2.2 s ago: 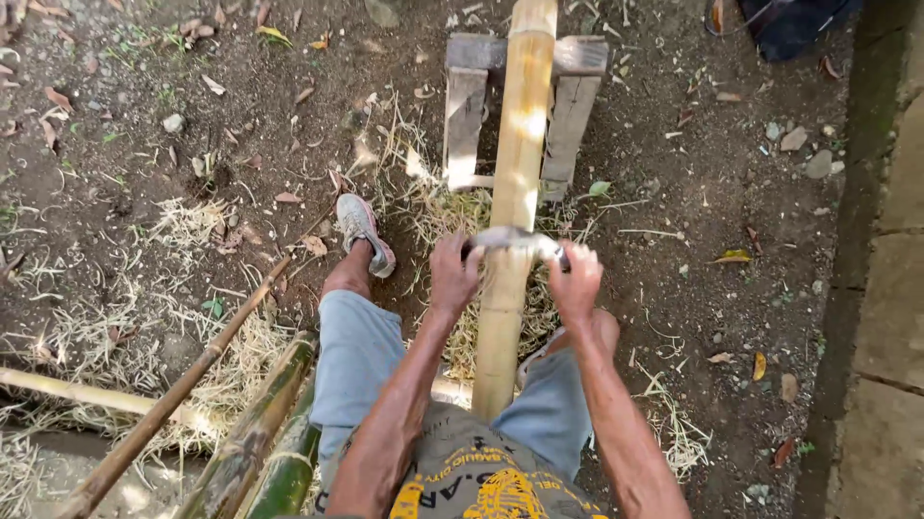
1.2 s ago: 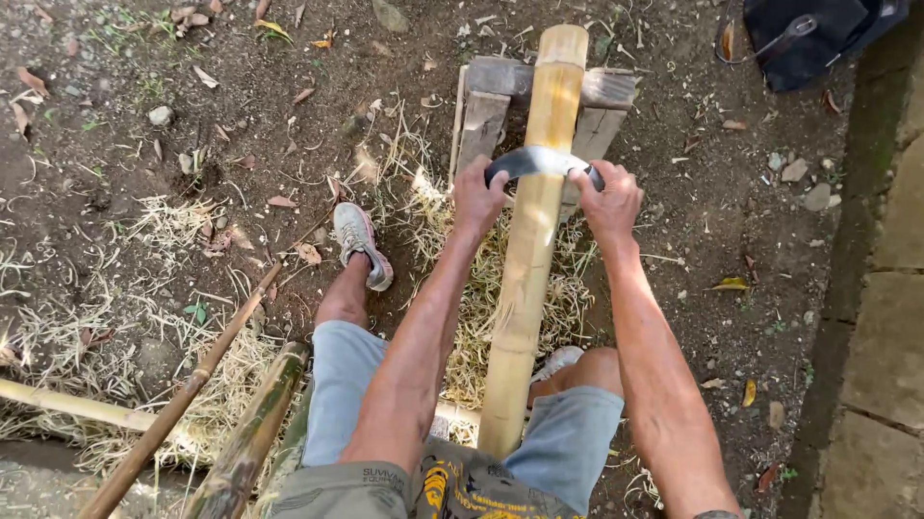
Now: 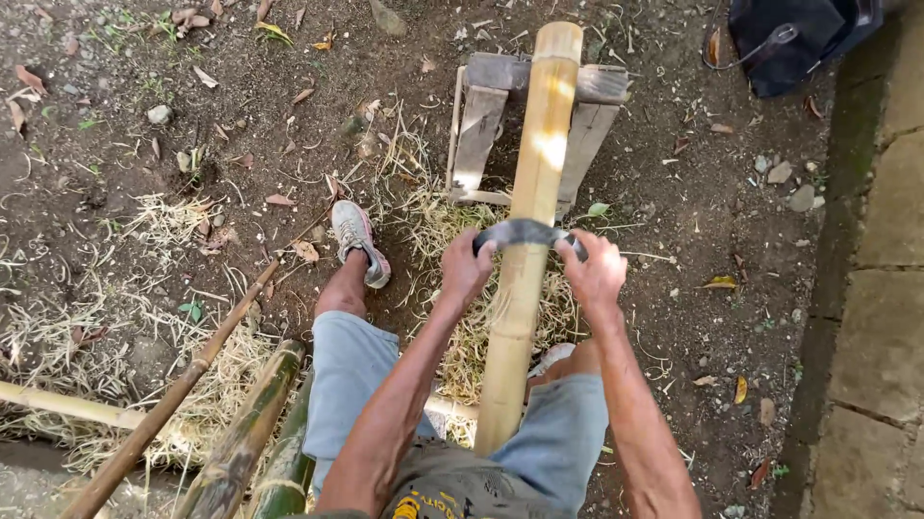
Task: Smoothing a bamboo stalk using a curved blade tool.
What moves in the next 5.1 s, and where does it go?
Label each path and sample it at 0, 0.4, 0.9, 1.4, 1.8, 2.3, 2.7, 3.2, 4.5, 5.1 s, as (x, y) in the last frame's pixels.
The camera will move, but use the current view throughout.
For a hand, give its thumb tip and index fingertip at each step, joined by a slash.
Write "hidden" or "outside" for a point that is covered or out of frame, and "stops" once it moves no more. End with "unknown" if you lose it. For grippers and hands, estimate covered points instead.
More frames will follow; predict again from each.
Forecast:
curved metal blade tool: (525, 231) (537, 149) (520, 222) (510, 281) (530, 181) (536, 159) (515, 254) (512, 255) (493, 325) (527, 196)
left hand: (488, 243)/(480, 250) (500, 162)/(494, 165) (486, 234)/(479, 244) (474, 293)/(463, 296) (494, 195)/(493, 193) (506, 170)/(495, 176) (481, 262)/(479, 263) (476, 267)/(469, 272) (464, 341)/(453, 342) (491, 214)/(487, 221)
right hand: (559, 242)/(573, 236) (570, 163)/(585, 158) (555, 233)/(574, 229) (542, 295)/(553, 288) (568, 197)/(579, 200) (570, 173)/(588, 171) (551, 268)/(567, 267) (549, 269)/(562, 265) (528, 338)/(544, 328) (562, 207)/(578, 205)

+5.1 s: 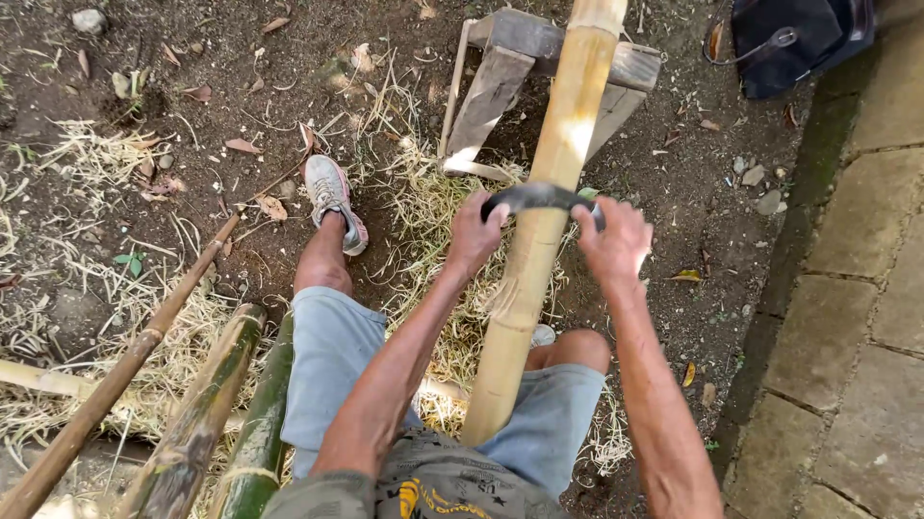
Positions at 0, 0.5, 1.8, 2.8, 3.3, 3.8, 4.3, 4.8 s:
curved metal blade tool: (541, 195) (551, 150) (542, 191) (488, 304) (466, 335) (492, 344) (505, 304) (504, 280)
thick pale yellow bamboo stalk: (543, 211) (543, 211) (543, 211) (543, 211) (543, 211) (531, 216) stops
left hand: (501, 210)/(495, 216) (517, 161)/(506, 167) (503, 206)/(497, 211) (454, 312)/(444, 313) (479, 283)/(467, 263) (529, 289)/(495, 245) (483, 302)/(472, 290) (468, 287)/(453, 271)
right hand: (577, 212)/(593, 212) (592, 167)/(614, 169) (576, 204)/(597, 204) (524, 319)/(545, 308) (511, 342)/(524, 332) (511, 352)/(522, 340) (531, 330)/(541, 323) (538, 305)/(543, 301)

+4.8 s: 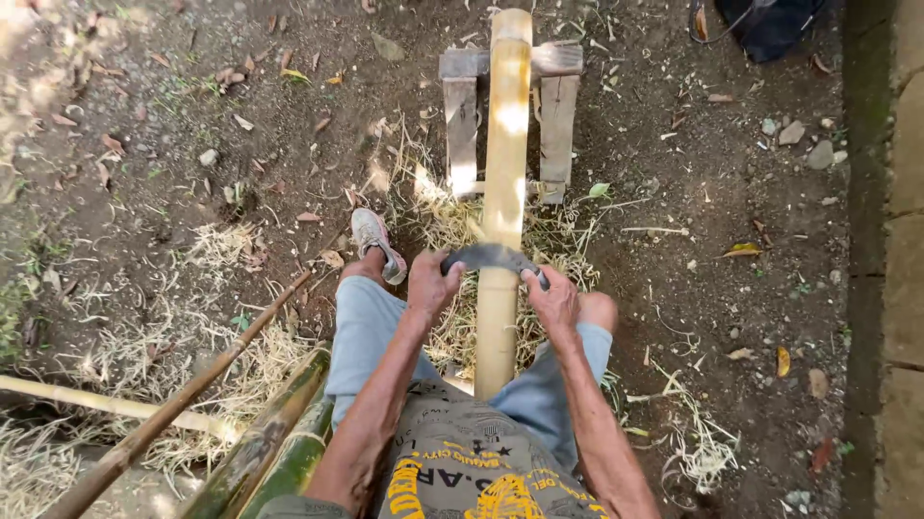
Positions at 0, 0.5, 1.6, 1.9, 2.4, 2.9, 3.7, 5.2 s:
curved metal blade tool: (492, 255) (510, 202) (502, 212) (496, 284) (507, 186) (512, 137) (496, 289) (496, 256)
left hand: (460, 265)/(447, 255) (474, 216)/(467, 211) (465, 227)/(459, 225) (463, 298)/(452, 297) (468, 206)/(466, 212) (481, 155)/(472, 159) (461, 304)/(449, 311) (464, 269)/(457, 274)
right hand: (527, 271)/(537, 271) (541, 213)/(554, 214) (534, 226)/(548, 219) (526, 294)/(538, 286) (535, 191)/(551, 188) (546, 145)/(556, 140) (527, 300)/(539, 292) (531, 266)/(542, 263)

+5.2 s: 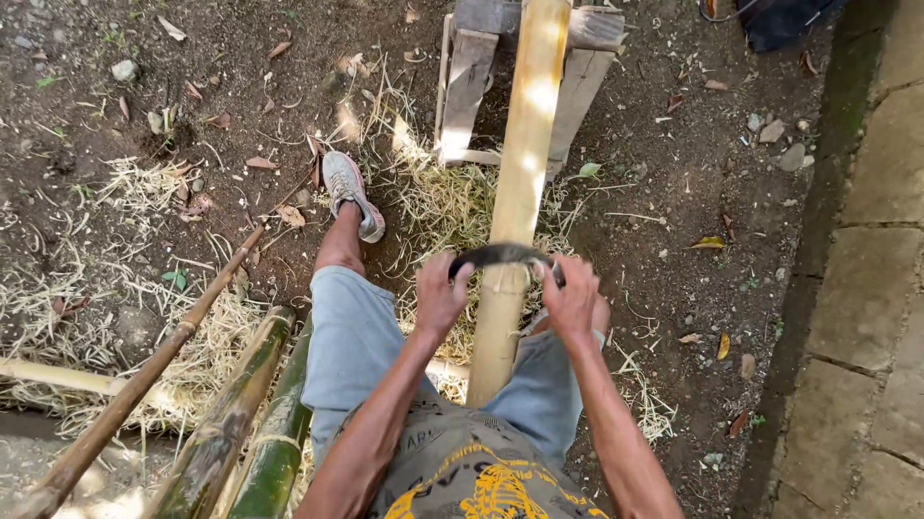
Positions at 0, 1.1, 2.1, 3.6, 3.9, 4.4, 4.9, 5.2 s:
curved metal blade tool: (504, 254) (541, 108) (495, 288) (525, 151) (497, 259) (509, 272) (540, 131) (544, 93)
left hand: (469, 266)/(460, 270) (501, 121)/(494, 129) (462, 302)/(449, 306) (483, 169)/(482, 174) (465, 276)/(453, 280) (473, 282)/(463, 281) (503, 144)/(495, 148) (512, 104)/(502, 112)
right hand: (541, 268)/(551, 264) (580, 125)/(591, 132) (530, 300)/(546, 290) (560, 160)/(581, 161) (536, 272)/(550, 266) (543, 289)/(556, 291) (587, 144)/(595, 153) (586, 114)/(596, 121)

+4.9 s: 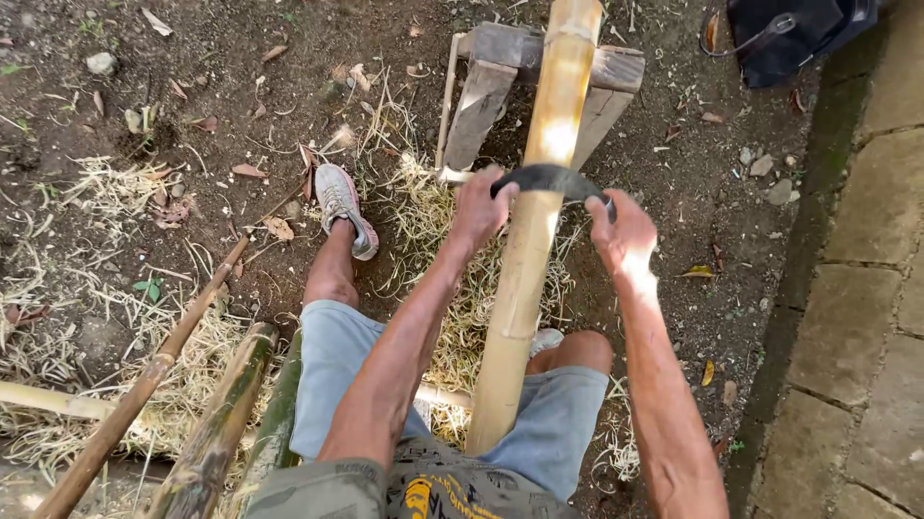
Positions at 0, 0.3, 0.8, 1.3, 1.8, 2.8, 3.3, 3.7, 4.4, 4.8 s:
curved metal blade tool: (552, 177) (559, 139) (528, 250) (503, 342) (541, 218) (533, 232) (502, 362) (482, 362) (517, 266) (547, 165)
left hand: (512, 186)/(504, 190) (524, 147)/(513, 154) (495, 256)/(484, 252) (465, 354)/(459, 348) (506, 225)/(500, 231) (498, 235)/(494, 233) (462, 381)/(451, 381) (528, 312)/(522, 285) (491, 272)/(484, 260) (519, 166)/(511, 171)
right hand: (599, 196)/(605, 203) (601, 166)/(609, 172) (570, 273)/(584, 267) (545, 367)/(547, 343) (559, 237)/(588, 250) (552, 245)/(576, 264) (515, 372)/(534, 369) (513, 365)/(538, 361) (538, 276)/(561, 286) (566, 181)/(578, 202)

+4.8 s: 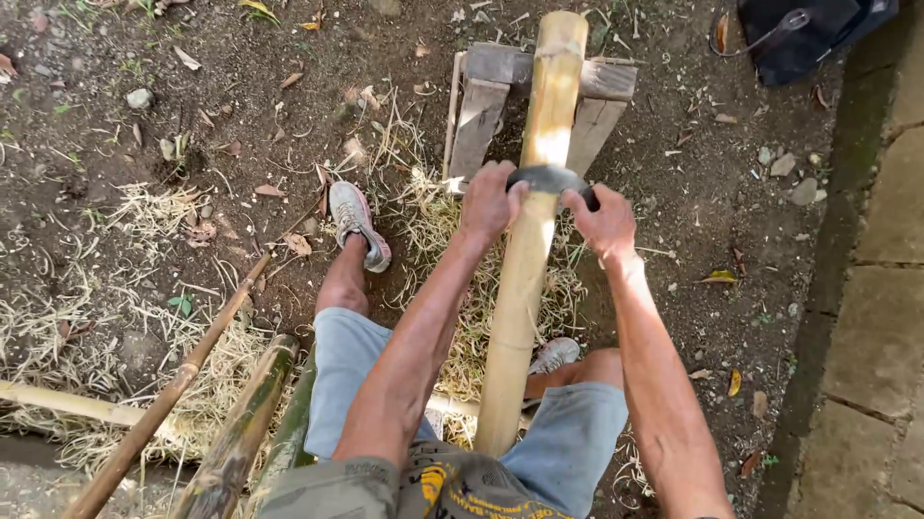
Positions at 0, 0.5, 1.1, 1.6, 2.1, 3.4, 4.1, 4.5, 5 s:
curved metal blade tool: (550, 179) (557, 161) (521, 298) (515, 305) (510, 353) (524, 318) (528, 299) (524, 320) (539, 231)
left hand: (522, 181)/(515, 186) (533, 165)/(522, 168) (496, 305)/(485, 301) (485, 313)/(474, 310) (478, 366)/(468, 363) (490, 332)/(482, 326) (498, 311)/(486, 307) (494, 330)/(485, 324) (504, 244)/(500, 243)
right hand: (570, 194)/(584, 214) (572, 175)/(589, 191) (540, 307)/(549, 311) (527, 319)/(543, 325) (520, 362)/(538, 369) (534, 324)/(556, 329) (537, 306)/(560, 314) (535, 324)/(561, 332) (548, 241)/(577, 257)

